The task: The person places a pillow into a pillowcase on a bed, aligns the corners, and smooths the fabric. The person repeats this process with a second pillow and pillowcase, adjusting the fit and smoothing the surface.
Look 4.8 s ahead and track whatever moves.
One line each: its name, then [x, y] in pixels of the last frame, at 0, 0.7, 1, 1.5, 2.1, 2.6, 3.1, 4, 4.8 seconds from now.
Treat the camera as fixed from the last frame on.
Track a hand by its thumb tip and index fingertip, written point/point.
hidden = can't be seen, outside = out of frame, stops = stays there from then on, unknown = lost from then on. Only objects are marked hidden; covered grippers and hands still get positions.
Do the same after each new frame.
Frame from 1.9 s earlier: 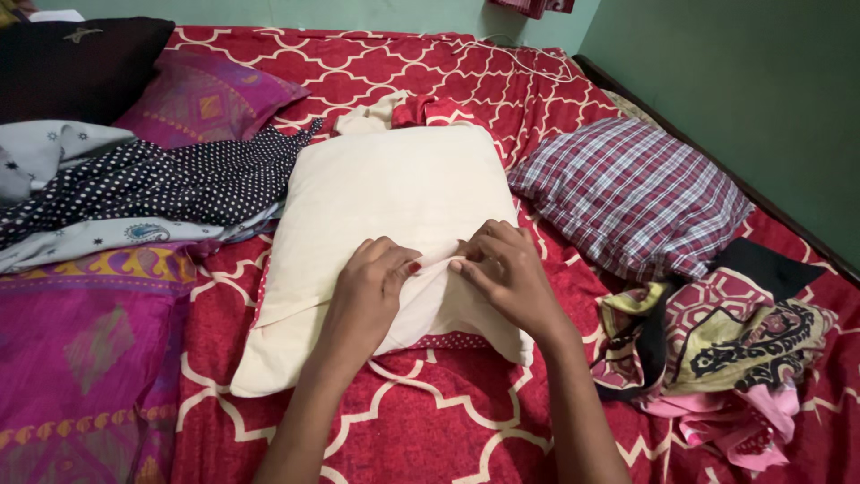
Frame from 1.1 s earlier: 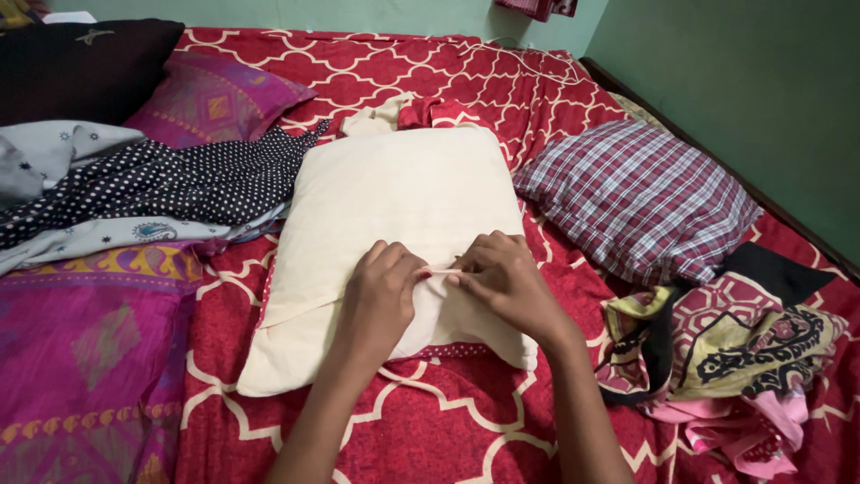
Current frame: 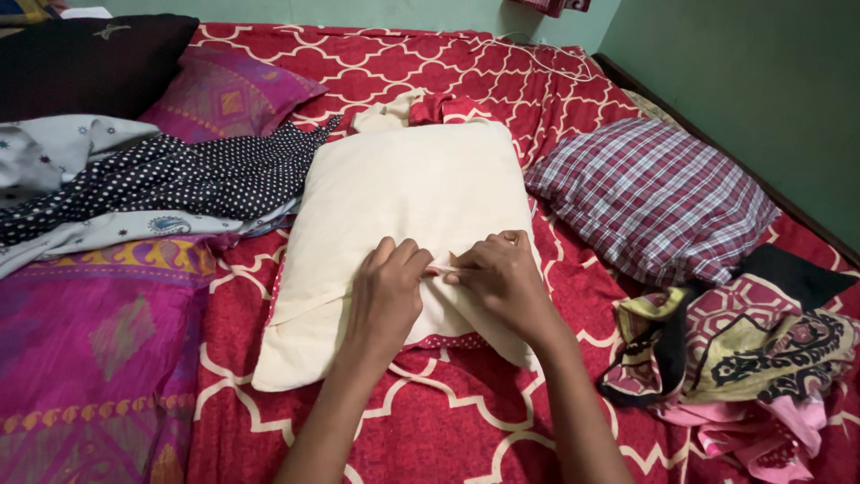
cream-covered pillow: [407, 238] [404, 235] [406, 240] [417, 240] [411, 243] [409, 243] [411, 254] [259, 176] [180, 199]
left hand: [414, 270]/[429, 262] [419, 261]/[414, 263] [429, 266]/[417, 273] [436, 307]/[430, 298] [464, 288]/[462, 262] [455, 296]/[460, 277] [446, 319]/[417, 327] [162, 220]/[86, 172] [437, 261]/[415, 203]
right hand: [460, 280]/[461, 267] [456, 255]/[465, 253] [473, 281]/[469, 250] [529, 276]/[524, 278] [497, 304]/[497, 228] [545, 284]/[545, 268] [521, 327]/[514, 329] [392, 270]/[410, 241] [458, 238]/[464, 208]

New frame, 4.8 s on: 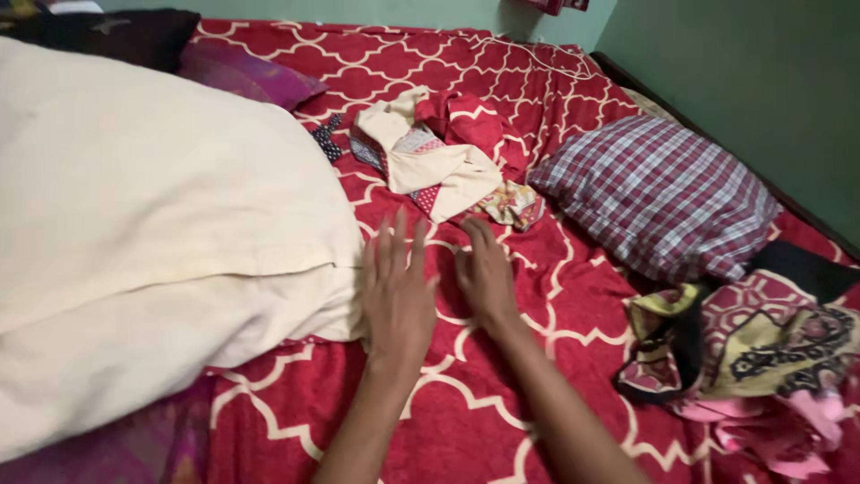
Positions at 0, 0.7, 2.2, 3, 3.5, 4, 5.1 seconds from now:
cream pillowcase with dotted trim: [423, 159] [423, 159] [290, 221] [310, 255] [315, 250] [375, 267] [460, 257]
floral patterned cloth: [511, 204] [511, 204] [425, 258] [464, 302] [512, 272] [556, 313] [556, 313]
red lattice-print pillowcase: [470, 128] [470, 128] [470, 128] [593, 172] [641, 184] stops
left hand: [438, 278]/[416, 218] [419, 292]/[396, 262] [243, 197]/[282, 169] [232, 246]/[235, 237] [179, 208]/[216, 183] [340, 194]/[360, 177] [404, 289]/[404, 309]
right hand: [460, 251]/[466, 221] [502, 265]/[494, 265] [475, 285]/[542, 205] [522, 278]/[511, 220] [473, 253]/[480, 246] [434, 280]/[447, 233] [578, 216]/[553, 210]

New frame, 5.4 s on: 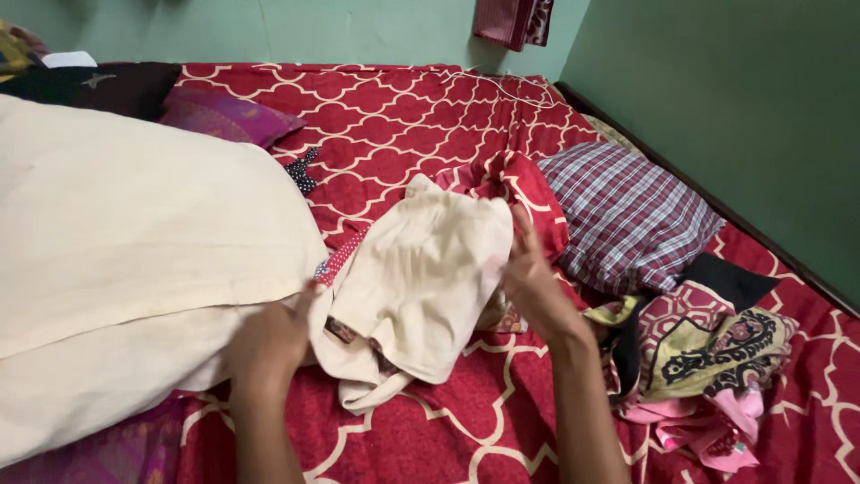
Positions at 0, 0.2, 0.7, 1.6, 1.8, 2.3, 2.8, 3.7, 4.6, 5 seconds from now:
cream pillowcase with dotted trim: [414, 285] [403, 303] [423, 275] [427, 279] [422, 282] [433, 277] [437, 277] [453, 274] [431, 308] [377, 218]
plaid pillow: [625, 215] [625, 215] [625, 215] [625, 215] [625, 215] [625, 215] [625, 215] [630, 200] [547, 246] [515, 250]
left hand: [312, 295]/[296, 338] [345, 309]/[291, 273] [335, 313]/[341, 260] [365, 300]/[356, 298] [383, 304]/[372, 298] [355, 265]/[366, 234] [357, 299]/[355, 240] [361, 306]/[364, 236] [368, 307]/[365, 244] [386, 299]/[376, 279]
right hand: [488, 265]/[514, 207] [458, 318]/[471, 246] [467, 282]/[521, 206] [490, 288]/[483, 284] [498, 277]/[479, 259] [518, 274]/[496, 234] [528, 315]/[516, 295] [641, 271]/[665, 263] [686, 280]/[678, 244] [513, 298]/[561, 198]

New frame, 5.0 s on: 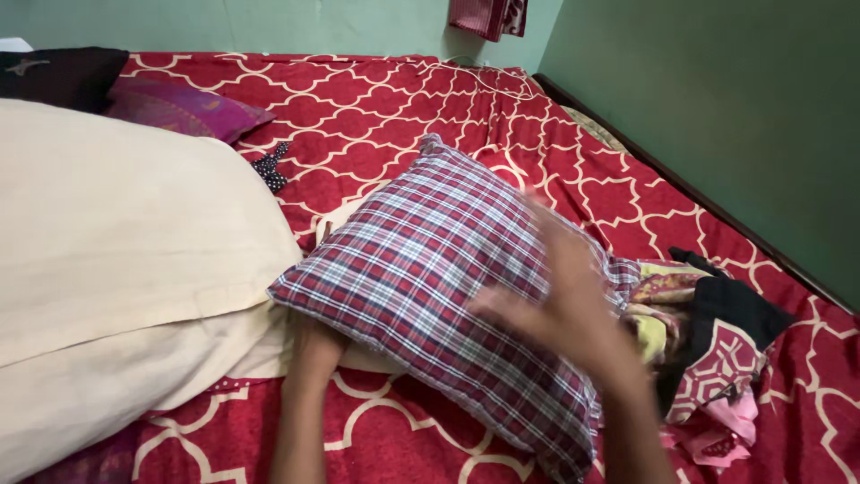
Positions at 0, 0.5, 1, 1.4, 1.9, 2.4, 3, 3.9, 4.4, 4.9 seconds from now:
cream pillowcase with dotted trim: [343, 222] [383, 342] [355, 221] [353, 220] [400, 279] [395, 229] [357, 206] [390, 198] [398, 208] [367, 198]
plaid pillow: [450, 289] [491, 278] [492, 280] [487, 280] [584, 276] [494, 364] [453, 329] [515, 328] [509, 316] [468, 308]
left hand: [353, 308]/[342, 287] [356, 300]/[352, 269] [369, 290]/[353, 236] [365, 285]/[336, 231] [331, 304]/[336, 237] [358, 267]/[341, 221] [402, 256]/[397, 208] [360, 273]/[402, 228] [355, 298]/[393, 239] [333, 291]/[361, 221]
right hand: [480, 312]/[530, 204] [432, 305]/[441, 244] [449, 306]/[447, 261] [449, 314]/[436, 265] [647, 325]/[689, 293] [602, 419]/[611, 373] [402, 356]/[378, 274] [383, 270]/[390, 247] [378, 320]/[368, 271] [531, 249]/[575, 221]

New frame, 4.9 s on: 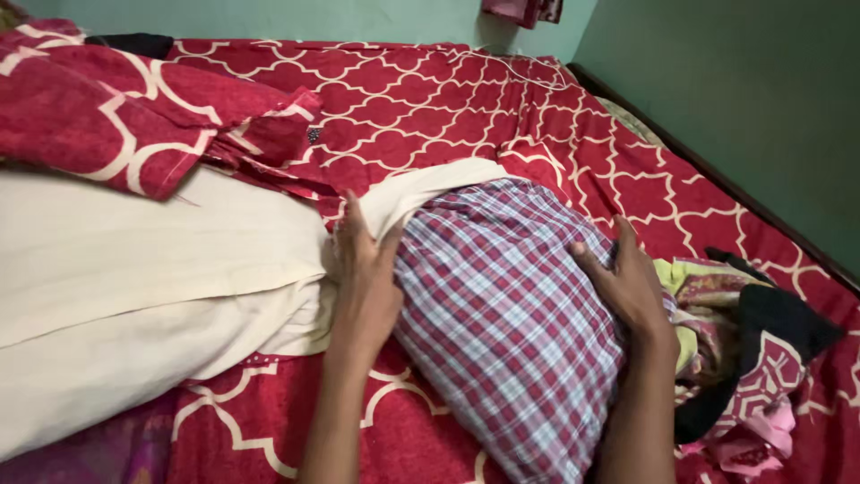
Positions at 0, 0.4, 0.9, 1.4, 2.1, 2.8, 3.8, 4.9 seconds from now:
cream pillowcase with dotted trim: [410, 191] [442, 173] [396, 170] [396, 160] [442, 186] [513, 170] [515, 166] [483, 199]
plaid pillow: [511, 309] [491, 326] [439, 323] [421, 327] [468, 345] [506, 315] [570, 301] [524, 295]
left hand: [371, 283]/[402, 214] [316, 243]/[381, 180] [289, 246]/[324, 208] [298, 211]/[334, 191] [594, 250]/[599, 246] [386, 239]/[375, 206] [447, 229]/[456, 226] [484, 289]/[427, 234]
right hand: [575, 251]/[623, 223] [584, 251]/[609, 282] [514, 239]/[533, 232] [485, 246]/[486, 231] [544, 247]/[565, 219] [634, 237]/[635, 216] [519, 255]/[531, 216] [595, 232]/[601, 212]

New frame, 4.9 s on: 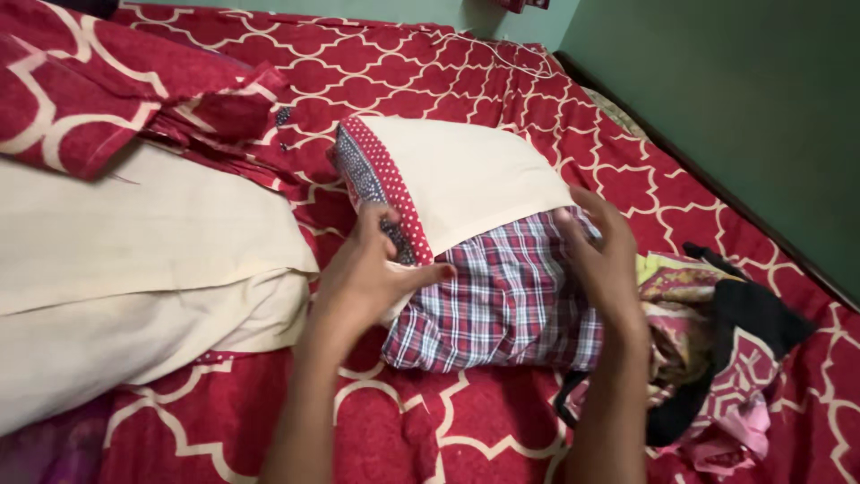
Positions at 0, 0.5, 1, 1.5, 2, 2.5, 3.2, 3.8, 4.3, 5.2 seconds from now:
cream pillowcase with dotted trim: [450, 181] [428, 148] [371, 86] [407, 177] [479, 165] [452, 168] [481, 142] [461, 166] [402, 154] [328, 174]
plaid pillow: [490, 282] [457, 262] [393, 242] [394, 332] [485, 272] [447, 274] [524, 256] [576, 286] [439, 227] [442, 175]
left hand: [448, 275]/[390, 217] [339, 235]/[334, 207] [297, 167]/[298, 145] [522, 308]/[544, 306] [395, 213]/[363, 173] [324, 242]/[323, 222] [438, 204]/[432, 169] [557, 273]/[540, 233] [295, 165]/[268, 152] [431, 199]/[506, 173]
right hand: [565, 218]/[572, 198] [534, 224]/[544, 202] [393, 292]/[384, 222] [470, 265]/[487, 252] [578, 236]/[582, 217] [512, 237]/[525, 233] [478, 244]/[495, 229] [472, 233]/[482, 202] [492, 253]/[572, 152] [486, 235]/[483, 223]

